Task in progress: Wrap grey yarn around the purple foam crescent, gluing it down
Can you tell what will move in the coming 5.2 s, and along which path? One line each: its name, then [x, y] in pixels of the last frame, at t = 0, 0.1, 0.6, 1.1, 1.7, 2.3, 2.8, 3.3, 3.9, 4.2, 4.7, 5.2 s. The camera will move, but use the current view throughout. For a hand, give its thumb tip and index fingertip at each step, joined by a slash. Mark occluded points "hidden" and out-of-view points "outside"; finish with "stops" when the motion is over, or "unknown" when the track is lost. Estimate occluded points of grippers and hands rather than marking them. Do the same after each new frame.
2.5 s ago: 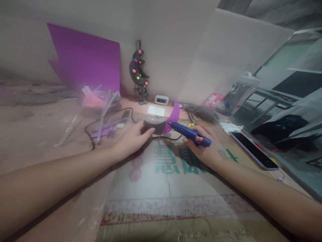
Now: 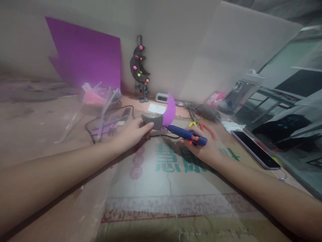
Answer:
right hand: [181, 140]/[184, 136] [182, 140]/[184, 135] [182, 140]/[183, 138] [181, 140]/[181, 134] [181, 140]/[183, 135] [181, 141]/[183, 137] [182, 140]/[183, 135] [182, 139]/[184, 134] [184, 136]/[185, 134] [184, 136]/[185, 134] [184, 136]/[184, 129] [184, 137]/[185, 129]

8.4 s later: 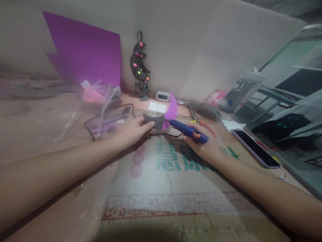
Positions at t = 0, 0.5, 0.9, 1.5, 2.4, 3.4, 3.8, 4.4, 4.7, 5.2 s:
right hand: [183, 136]/[183, 128] [183, 137]/[184, 127] [182, 138]/[184, 130] [182, 137]/[184, 131] [182, 140]/[183, 133] [181, 139]/[182, 132] [181, 139]/[183, 129] [182, 137]/[184, 136] [183, 137]/[185, 135] [183, 138]/[185, 130]

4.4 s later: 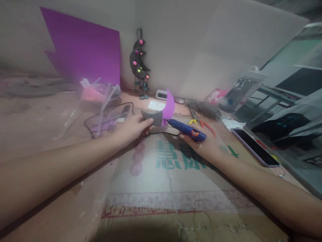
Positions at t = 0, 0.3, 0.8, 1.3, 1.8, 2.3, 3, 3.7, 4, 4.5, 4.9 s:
blue hot glue gun: [186, 129] [186, 130] [186, 131] [186, 131] [184, 132] [184, 133] [183, 135] [197, 89] [189, 93] [176, 99] [170, 99]
purple foam crescent with grey yarn: [164, 117] [164, 117] [164, 117] [164, 117] [164, 118] [164, 118] [163, 118] [168, 126] [167, 123] [162, 112] [160, 118]
left hand: [153, 121]/[149, 128] [153, 121]/[149, 128] [154, 121]/[149, 129] [154, 122]/[149, 130] [153, 122]/[149, 129] [153, 121]/[150, 130] [153, 120]/[149, 129] [155, 125]/[152, 129] [156, 123]/[151, 128] [154, 121]/[152, 127] [151, 123]/[153, 123]
right hand: [182, 135]/[183, 134] [183, 136]/[185, 134] [182, 137]/[185, 129] [181, 137]/[184, 131] [180, 139]/[183, 132] [179, 140]/[182, 133] [179, 141]/[182, 135] [193, 94]/[193, 95] unknown

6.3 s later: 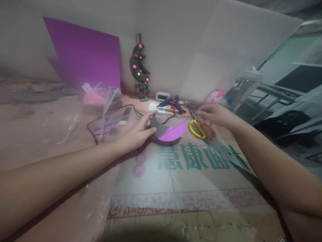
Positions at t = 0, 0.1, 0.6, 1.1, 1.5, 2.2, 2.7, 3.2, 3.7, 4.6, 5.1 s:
purple foam crescent with grey yarn: [170, 134] [170, 135] [171, 133] [172, 136] [170, 139] [169, 131] [171, 125] [173, 129] [173, 130] [173, 132] [173, 133]
left hand: [158, 129]/[159, 112] [158, 130]/[161, 114] [158, 129]/[161, 113] [159, 130]/[162, 125] [156, 127]/[160, 128] [155, 125]/[158, 125] [158, 129]/[158, 115] [159, 127]/[157, 125] [163, 132]/[159, 136] [163, 130]/[158, 138] [164, 131]/[157, 141]
right hand: [196, 113]/[197, 117] [196, 111]/[196, 116] [186, 121]/[180, 111] [178, 125]/[173, 115] [171, 130]/[172, 133] [178, 130]/[173, 124] [177, 124]/[177, 136] [182, 124]/[184, 135] [172, 131]/[172, 136] [173, 127]/[174, 137] [171, 131]/[176, 139]

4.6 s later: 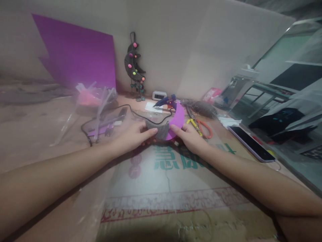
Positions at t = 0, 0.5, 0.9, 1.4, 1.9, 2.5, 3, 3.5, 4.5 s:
right hand: [169, 127]/[170, 137] [167, 130]/[172, 138] [170, 127]/[172, 135] [171, 127]/[172, 134] [169, 127]/[170, 136] [172, 125]/[172, 132] [180, 119]/[175, 119] [175, 135]/[165, 124] [175, 130]/[173, 125]

